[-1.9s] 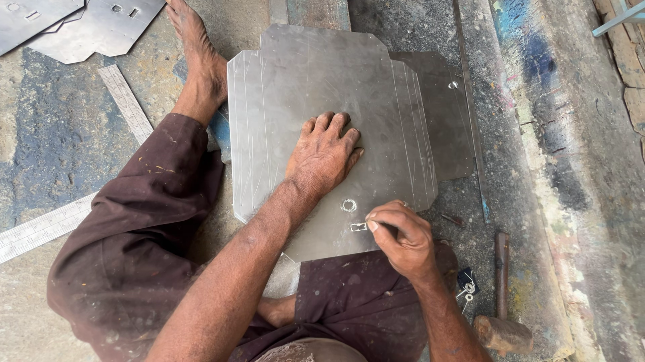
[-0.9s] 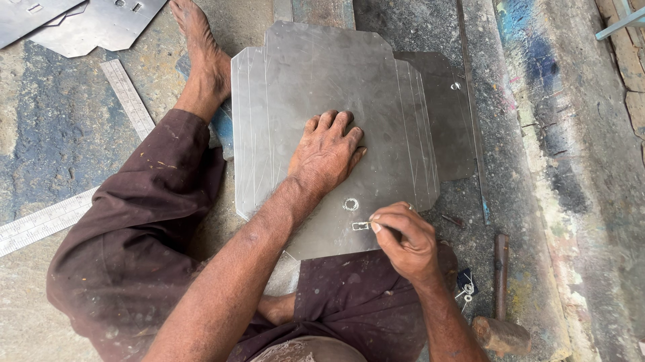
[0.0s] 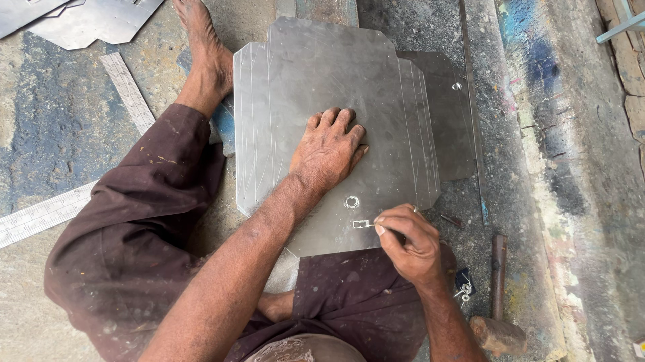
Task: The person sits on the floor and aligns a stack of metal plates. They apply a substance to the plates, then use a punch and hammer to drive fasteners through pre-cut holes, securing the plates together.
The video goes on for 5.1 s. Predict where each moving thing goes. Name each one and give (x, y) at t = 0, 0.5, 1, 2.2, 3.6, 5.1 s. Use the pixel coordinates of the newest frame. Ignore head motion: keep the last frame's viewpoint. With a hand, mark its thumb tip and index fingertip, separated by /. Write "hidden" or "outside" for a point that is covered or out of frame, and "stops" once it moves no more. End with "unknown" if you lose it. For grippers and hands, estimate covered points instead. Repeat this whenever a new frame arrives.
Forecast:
thin marking stick: (372, 225) (364, 226) (361, 225) (359, 221) (370, 222) hidden
right hand: (379, 227)/(379, 223) (371, 229)/(371, 227) (366, 229)/(366, 228) (365, 226)/(369, 223) (380, 226)/(382, 222) (320, 278)/(321, 266)

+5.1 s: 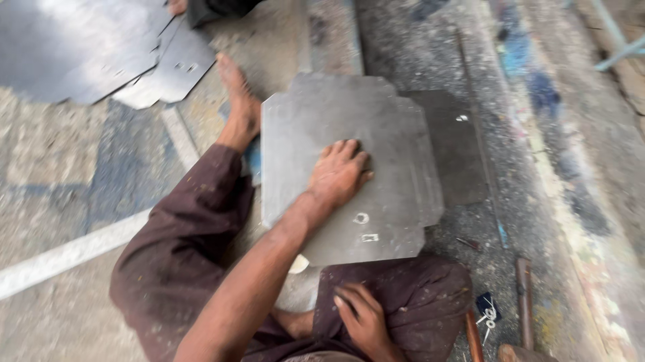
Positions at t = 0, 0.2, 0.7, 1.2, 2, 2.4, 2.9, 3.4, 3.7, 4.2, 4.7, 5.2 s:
metal template plate with round hole and slot: (346, 169) (337, 170) (319, 161) (319, 161) (323, 155) (263, 116) (39, 245) (53, 303) stops
notched metal plate with white markings: hidden hidden hidden hidden (507, 317) (507, 317) (507, 317) (507, 317) (386, 181) (347, 134) (334, 135) (330, 149)
left hand: (371, 173)/(366, 154) (331, 161)/(321, 134) (260, 193)/(249, 179) (261, 200)/(248, 191) (262, 180)/(242, 159) (182, 193)/(153, 151) (252, 105)/(240, 72) (265, 98)/(258, 74) (278, 258)/(273, 246) (292, 233)/(294, 230) (291, 247)/(290, 243) (260, 282)/(251, 262)
right hand: (340, 298)/(341, 287) (414, 290)/(416, 277) (451, 207)/(432, 202) (450, 203)/(430, 201) (477, 188)/(449, 189) (516, 216)/(488, 205) (465, 266)/(454, 256) (436, 254)/(422, 247) (424, 246)/(423, 233) (400, 233)/(403, 215) (403, 250)/(394, 238) (433, 270)/(439, 259)

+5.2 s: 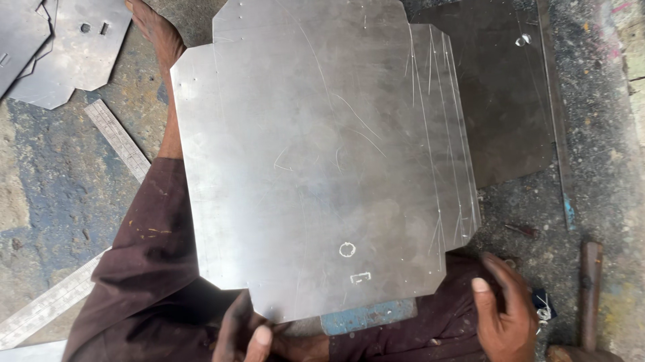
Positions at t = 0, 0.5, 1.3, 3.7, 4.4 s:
ball-peen hammer with red handle: (523, 349) (523, 349) (523, 349) outside outside
right hand: (477, 284)/(484, 264) (466, 278)/(472, 266) (463, 266)/(469, 253) outside outside/(507, 361)

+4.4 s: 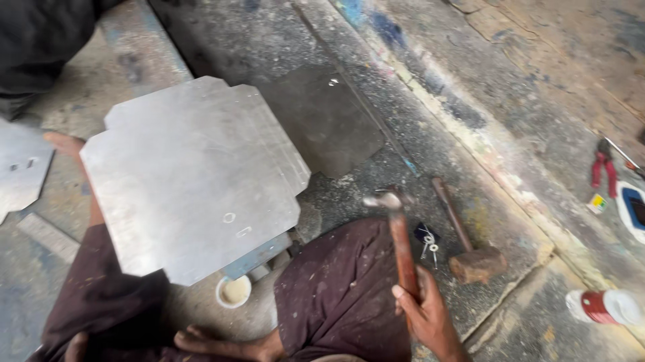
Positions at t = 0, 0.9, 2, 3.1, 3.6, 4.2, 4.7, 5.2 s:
ball-peen hammer with red handle: (402, 251) (315, 257) (315, 257) (281, 291) (428, 220) (433, 288) (367, 255) (380, 257)
steel chisel punch: hidden hidden (310, 258) (225, 361) outside (198, 296) (202, 212) (223, 210)
left hand: (90, 304)/(29, 325) (96, 313)/(34, 332) (91, 342)/(67, 347) (234, 344)/(240, 330) (233, 333)/(237, 321) (211, 296)/(218, 296) (216, 215)/(217, 216) (237, 218)/(238, 221)
right hand: (397, 287)/(404, 270) (295, 264)/(292, 251) (304, 253)/(302, 249) (289, 237)/(296, 230) (423, 228)/(452, 193) (399, 279)/(406, 270) (389, 288)/(395, 273) (403, 299)/(411, 288)

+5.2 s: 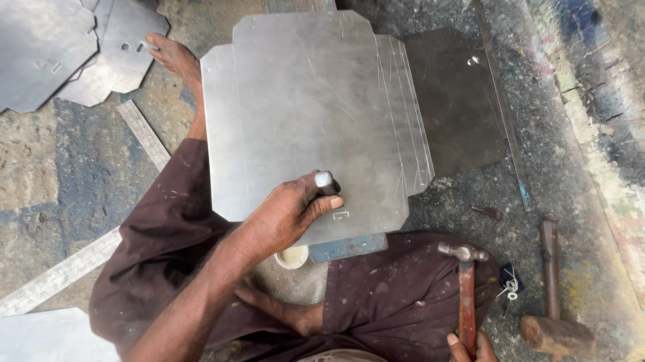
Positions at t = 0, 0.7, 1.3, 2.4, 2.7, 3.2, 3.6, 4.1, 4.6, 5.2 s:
ball-peen hammer with red handle: (467, 297) (471, 299) (471, 301) (474, 302) (472, 300) (472, 298) (472, 298) (473, 275) (409, 227) (470, 193)
steel chisel punch: (326, 184) (331, 192) (272, 167) (338, 200) (338, 201) (339, 199) (338, 200) (338, 197) (339, 185) (338, 182)
left hand: (341, 202)/(335, 200) (341, 211)/(331, 207) (281, 176)/(287, 170) (344, 216)/(335, 206) (345, 218)/(338, 205) (344, 217)/(338, 204) (343, 218)/(337, 204) (343, 213)/(333, 198) (346, 203)/(337, 188) (347, 201)/(338, 183)
right hand: (449, 328)/(461, 320) (455, 340)/(460, 338) (455, 342)/(460, 343) (457, 345)/(461, 344) (456, 344)/(459, 342) (456, 342)/(460, 339) (457, 343)/(460, 339) (475, 343)/(482, 302) (446, 306)/(449, 249) (515, 295)/(530, 243)

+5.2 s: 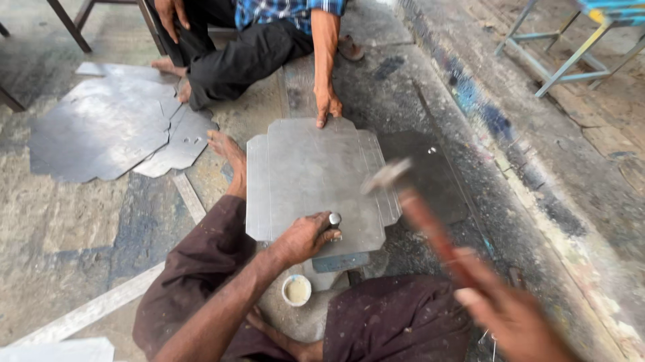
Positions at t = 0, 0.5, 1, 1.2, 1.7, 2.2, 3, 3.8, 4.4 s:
ball-peen hammer with red handle: (428, 229) (427, 229) (460, 237) (589, 322) (594, 320) (436, 241) (412, 243) (411, 245) (424, 239)
right hand: (471, 302)/(474, 261) (465, 300)/(465, 251) (479, 313)/(490, 264) (548, 307)/(588, 255) (542, 293)/(580, 246) (462, 301)/(464, 258) (441, 298)/(442, 261) (450, 307)/(447, 262) (458, 303)/(460, 258)

